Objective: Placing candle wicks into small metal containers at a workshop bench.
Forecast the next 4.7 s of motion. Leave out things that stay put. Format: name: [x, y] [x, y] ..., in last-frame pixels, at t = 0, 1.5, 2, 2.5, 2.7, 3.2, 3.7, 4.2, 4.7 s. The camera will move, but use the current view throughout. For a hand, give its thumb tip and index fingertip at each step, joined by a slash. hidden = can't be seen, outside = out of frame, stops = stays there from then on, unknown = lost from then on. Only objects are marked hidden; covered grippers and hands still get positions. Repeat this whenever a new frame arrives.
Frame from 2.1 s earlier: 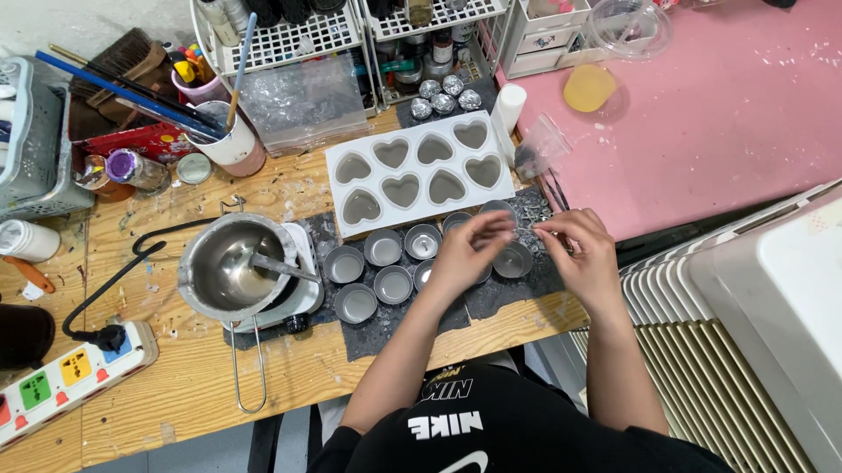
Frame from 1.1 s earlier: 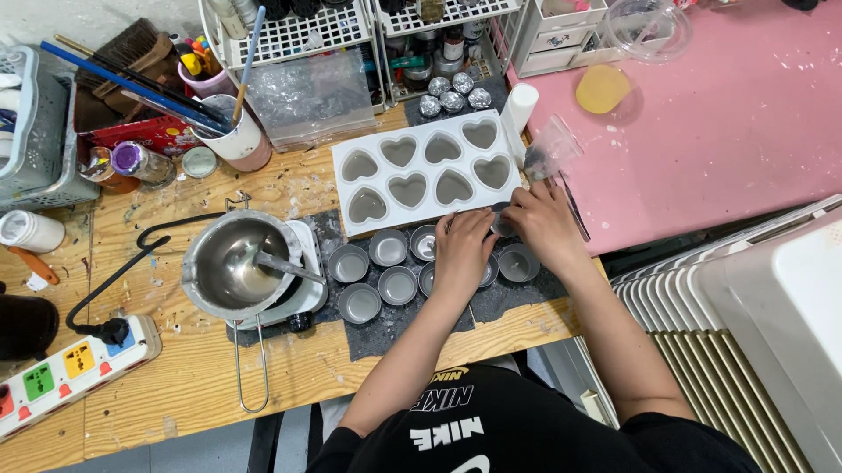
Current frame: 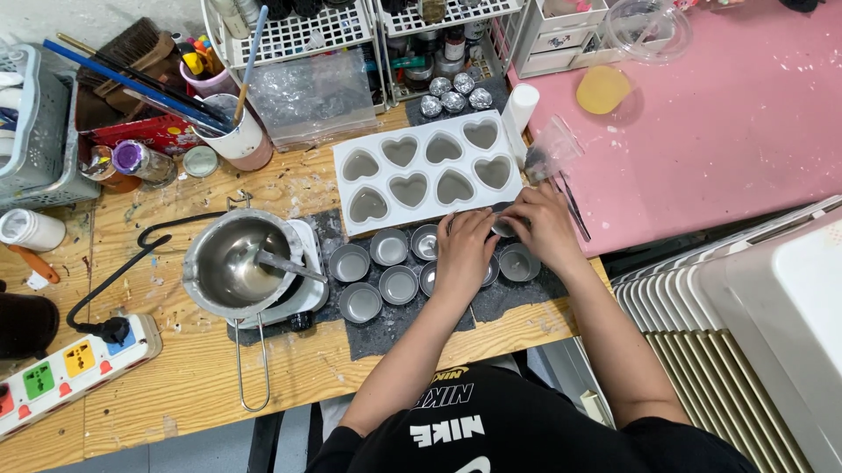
candle wick with metal tab: hidden hidden hidden hidden hidden hidden [560, 265] [569, 244] [566, 264]
left hand: [496, 240]/[494, 216] [496, 240]/[494, 218] [496, 241]/[494, 219] [497, 238]/[497, 217] [515, 245]/[518, 226] [533, 260]/[537, 243] [556, 275]/[556, 258] [556, 258]/[560, 240] [555, 275]/[558, 258]
right hand: [507, 224]/[505, 217] [511, 226]/[510, 219] [508, 227]/[509, 219] [573, 233]/[573, 220] [570, 261]/[576, 248] [553, 263]/[559, 255] [562, 272]/[569, 265] [575, 282]/[584, 279] [571, 276]/[577, 270]

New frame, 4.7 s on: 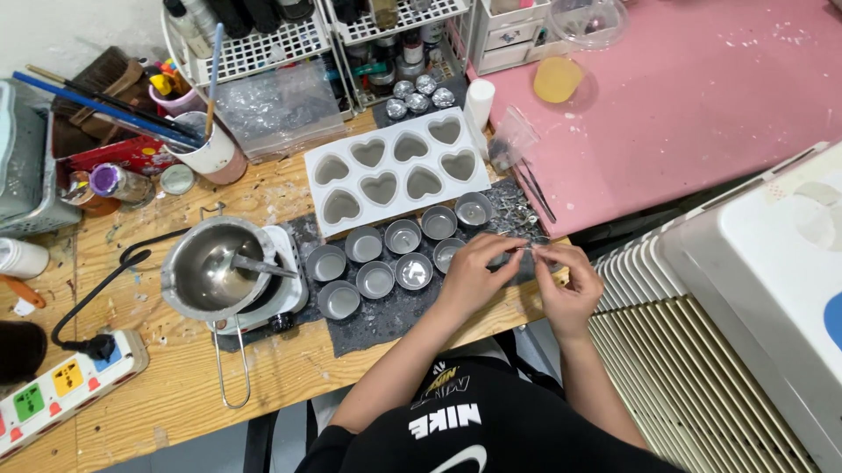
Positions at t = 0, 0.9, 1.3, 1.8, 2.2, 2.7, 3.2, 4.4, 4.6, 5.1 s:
candle wick with metal tab: [530, 246] [467, 252] [439, 223] stops
left hand: [521, 257]/[522, 241] [461, 262]/[462, 247] [420, 241]/[417, 220] [423, 245]/[423, 225] [424, 245]/[424, 227] [423, 246]/[424, 228] [426, 246]/[425, 229] [436, 249]/[431, 227] [448, 249]/[448, 229] [482, 273]/[486, 254]
right hand: [537, 257]/[541, 250] [474, 259]/[473, 248] [453, 227]/[455, 217] [443, 233]/[441, 226] [445, 232]/[444, 226] [444, 230]/[443, 225] [444, 231]/[443, 225] [543, 236]/[547, 226] [522, 254]/[525, 236] [526, 250]/[528, 240]

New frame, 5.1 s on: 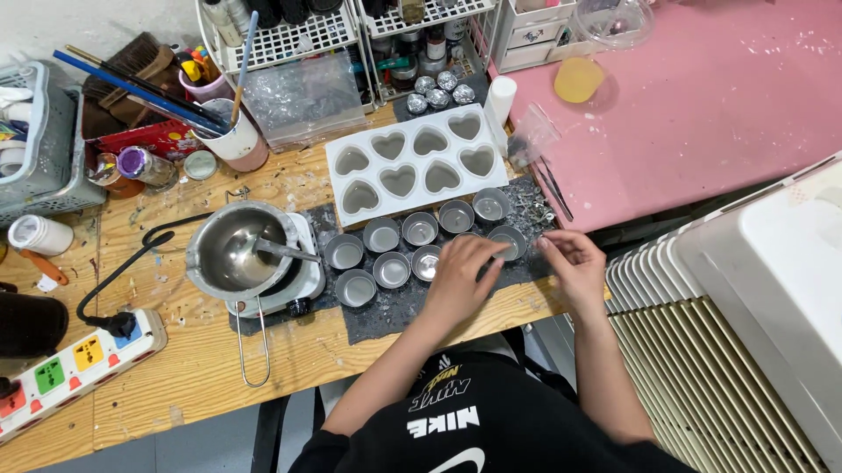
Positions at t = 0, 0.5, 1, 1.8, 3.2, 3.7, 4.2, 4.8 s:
candle wick with metal tab: [538, 240] [473, 295] [434, 302] [413, 298] [386, 273] stops
left hand: [502, 264]/[507, 245] [464, 298]/[472, 286] [420, 315]/[425, 298] [402, 310]/[399, 297] [394, 298]/[378, 274] [393, 298]/[376, 275] [394, 298]/[381, 281] [396, 299]/[384, 287]
right hand: [543, 244]/[546, 235] [483, 295]/[482, 286] [444, 305]/[445, 295] [418, 304]/[416, 292] [398, 278]/[389, 272] [398, 282]/[391, 273] [398, 276]/[394, 271] [401, 276]/[398, 271]

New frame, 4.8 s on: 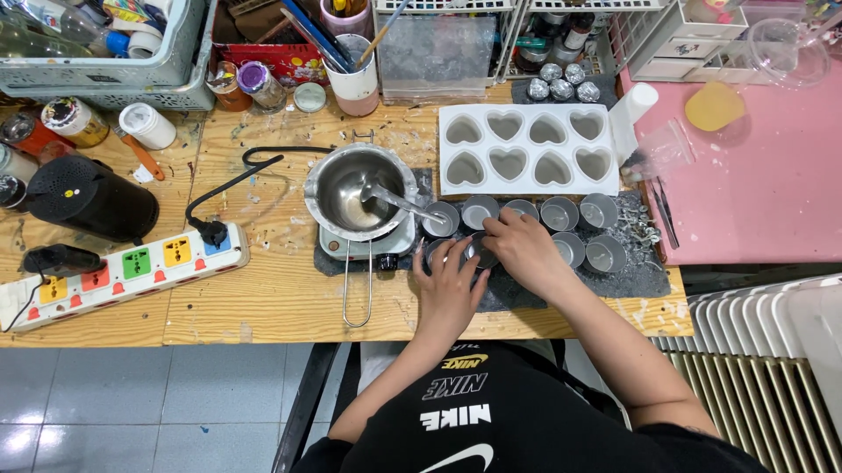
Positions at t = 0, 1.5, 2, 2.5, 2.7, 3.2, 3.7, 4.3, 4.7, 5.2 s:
candle wick with metal tab: hidden hidden hidden hidden [626, 269] [624, 275] [589, 266] [586, 244] [560, 240] [532, 231]
left hand: [485, 275]/[474, 260] [481, 274]/[475, 251] [541, 282]/[548, 265] [603, 284]/[607, 272] [623, 279]/[628, 260] [624, 274]/[614, 274] [594, 248]/[594, 259] [575, 254]/[582, 238] [552, 255]/[556, 232] [521, 243]/[522, 227]
right hand: [496, 254]/[492, 249] [539, 239]/[537, 230] [668, 259]/[677, 251] [645, 271]/[656, 266] [643, 269]/[651, 262] [620, 287]/[618, 281] [657, 261]/[650, 258] [590, 254]/[595, 240] [572, 246]/[574, 241] [543, 237]/[543, 228]

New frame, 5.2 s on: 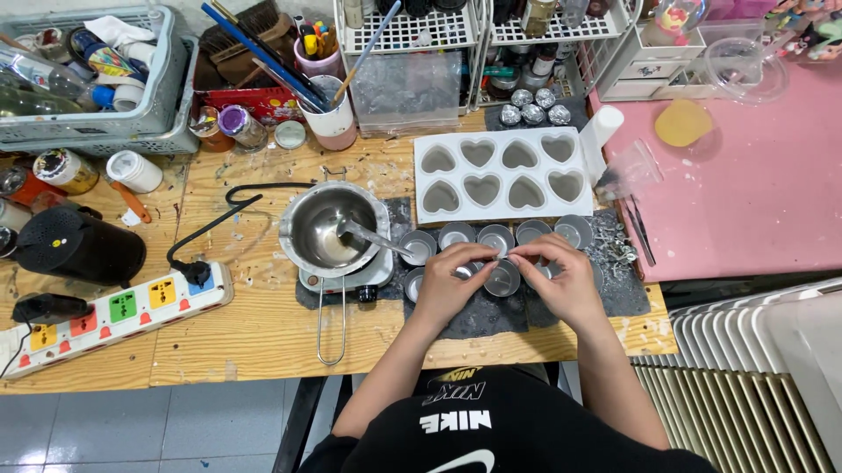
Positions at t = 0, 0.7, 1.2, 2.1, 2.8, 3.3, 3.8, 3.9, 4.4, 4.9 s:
candle wick with metal tab: [504, 255] [482, 243] [463, 239] [451, 236] stops
left hand: [494, 266]/[495, 251] [475, 257]/[476, 237] [453, 256]/[447, 235] [448, 258]/[444, 242] [447, 259]/[443, 250] [447, 260]/[444, 249] [447, 260]/[443, 249] [446, 260]/[444, 250] [448, 266]/[446, 248] [511, 319]/[518, 309]
right hand: [515, 260]/[514, 251] [493, 251]/[493, 240] [481, 241]/[485, 234] [459, 244]/[460, 238] [459, 243]/[459, 236] [460, 246]/[462, 241] [462, 248]/[462, 242] [462, 247]/[462, 241] [483, 227]/[481, 211] [638, 280]/[649, 271]

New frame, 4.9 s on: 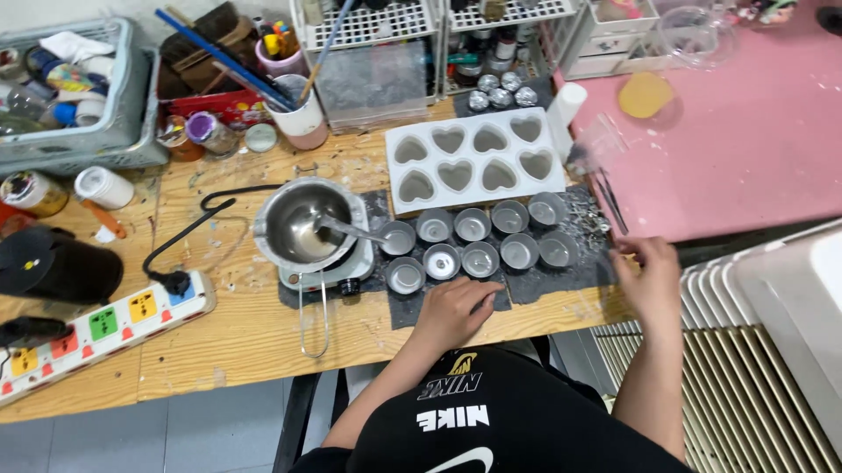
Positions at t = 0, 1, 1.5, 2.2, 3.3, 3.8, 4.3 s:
candle wick with metal tab: hidden [559, 267] [490, 271] [434, 272] [394, 238] stops
left hand: [493, 298]/[498, 288] [555, 279]/[555, 258] [482, 281]/[484, 267] [434, 287]/[431, 272] [418, 276]/[384, 253] stops
right hand: [614, 250]/[623, 240] [559, 278]/[566, 269] [503, 277]/[500, 268] [444, 276]/[441, 268] [407, 244]/[400, 236] stops

